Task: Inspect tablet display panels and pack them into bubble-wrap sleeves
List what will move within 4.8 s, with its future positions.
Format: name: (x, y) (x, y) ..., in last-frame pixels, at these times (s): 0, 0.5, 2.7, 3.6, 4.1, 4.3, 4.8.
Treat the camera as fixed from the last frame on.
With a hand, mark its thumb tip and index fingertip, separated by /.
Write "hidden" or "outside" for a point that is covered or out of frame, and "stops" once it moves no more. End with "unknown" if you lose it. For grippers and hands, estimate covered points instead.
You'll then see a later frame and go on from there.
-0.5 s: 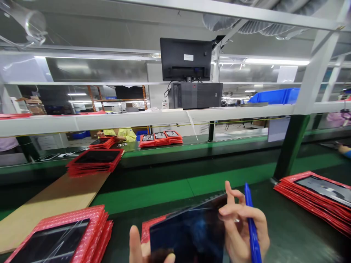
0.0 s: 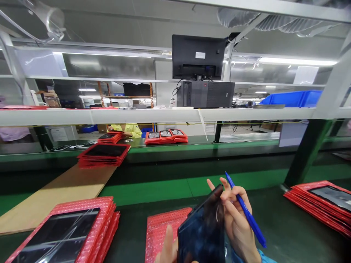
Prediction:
black tablet display panel with film: (202, 237) (193, 241) outside outside outside outside (77, 256)
red bubble-wrap sleeve: (163, 237) (163, 237) (163, 237) outside outside outside (85, 261)
blue pen: (245, 209) (235, 206) (233, 236) outside outside outside outside
right hand: (226, 196)/(232, 195) (214, 195)/(220, 193) (220, 228)/(216, 223) outside unknown

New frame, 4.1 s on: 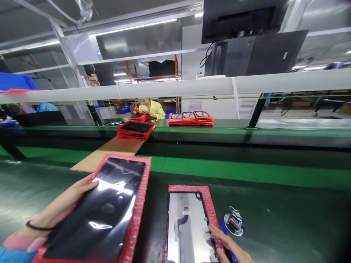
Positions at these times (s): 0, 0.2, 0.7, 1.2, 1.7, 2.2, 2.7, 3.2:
black tablet display panel with film: (104, 201) (86, 201) (109, 192) stops
black tablet display panel with film: (188, 230) (188, 230) (188, 230) (188, 230) (191, 235) (192, 233) (200, 211) (204, 189)
red bubble-wrap sleeve: (109, 204) (91, 205) (113, 196) stops
blue pen: (225, 254) (227, 258) outside outside outside outside outside (286, 249)
left hand: (102, 177)/(106, 174) (92, 176)/(96, 177) (111, 184)/(111, 179) (164, 234)/(163, 220) (172, 220)/(171, 213) (177, 224)/(176, 206) (179, 190)/(172, 174) (182, 173)/(172, 156)

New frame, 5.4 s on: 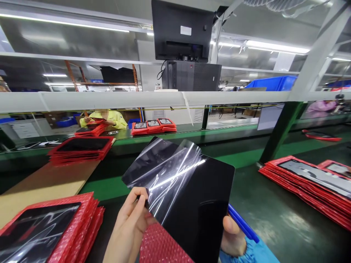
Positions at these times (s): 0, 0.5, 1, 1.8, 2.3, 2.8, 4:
black tablet display panel with film: (184, 194) (144, 191) (147, 190) (147, 210) (146, 209) (147, 209) (154, 213)
blue pen: (242, 224) (203, 235) (208, 237) (208, 238) (214, 246) (217, 243) (203, 226)
left hand: (146, 193)/(145, 196) (98, 193)/(101, 190) (100, 193)/(103, 190) (111, 189)/(108, 189) (113, 187)/(111, 189) (115, 188)/(112, 192) (127, 202)/(124, 209)
right hand: (227, 216)/(205, 203) outside/(179, 186) (188, 244)/(186, 195) (182, 255)/(190, 254) (190, 234)/(186, 258) (189, 241)/(182, 235) (178, 235)/(190, 192)

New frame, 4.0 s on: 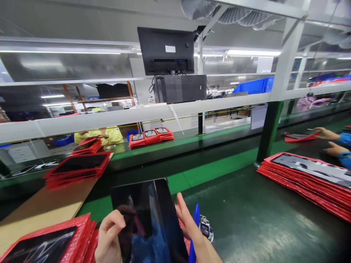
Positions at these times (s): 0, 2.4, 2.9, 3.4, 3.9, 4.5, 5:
black tablet display panel with film: (148, 228) (190, 228) (189, 227) (188, 236) (190, 240) (192, 245) (191, 245)
blue pen: (194, 235) (208, 209) (207, 206) (201, 198) (200, 193) (209, 195) (198, 193)
left hand: (122, 220)/(119, 227) (191, 210)/(188, 192) unknown
right hand: (172, 248)/(179, 202) (201, 193)/(209, 189) (201, 192)/(208, 188) (194, 189)/(200, 185) (195, 188)/(199, 181) (197, 180)/(195, 180) (190, 190)/(195, 180)

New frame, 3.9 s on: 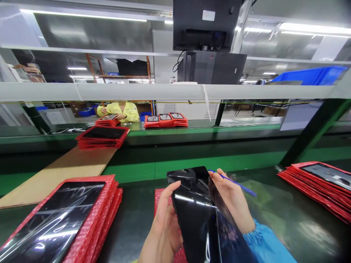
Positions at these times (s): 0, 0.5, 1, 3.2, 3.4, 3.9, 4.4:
black tablet display panel with film: (206, 219) (206, 223) (206, 223) (108, 244) (21, 258) (46, 241) (53, 240)
red bubble-wrap sleeve: (170, 226) (170, 226) (170, 226) (106, 249) outside (42, 252) (48, 251)
blue pen: (233, 183) (237, 186) (229, 182) hidden hidden (173, 254) (173, 254)
stack of panels in red sleeves: (70, 229) (70, 229) (70, 229) (70, 229) (70, 229) (70, 229) outside
left hand: (163, 197)/(177, 182) (168, 195)/(181, 188) (168, 192)/(177, 174) (92, 218)/(94, 198) (24, 221)/(39, 200) (17, 214)/(34, 209) (14, 222)/(48, 223)
right hand: (216, 177)/(220, 171) (215, 170)/(213, 169) (210, 177)/(215, 169) unknown

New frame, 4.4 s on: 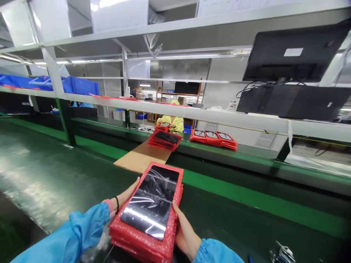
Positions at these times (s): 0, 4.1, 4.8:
black tablet display panel with film: (152, 199) (171, 144) hidden
red bubble-wrap sleeve: (150, 204) (171, 146) hidden
stack of panels in red sleeves: (149, 216) (170, 150) hidden
left hand: (143, 177)/(151, 187) (198, 165)/(196, 164) unknown
right hand: (172, 200)/(164, 209) (240, 194)/(241, 185) unknown

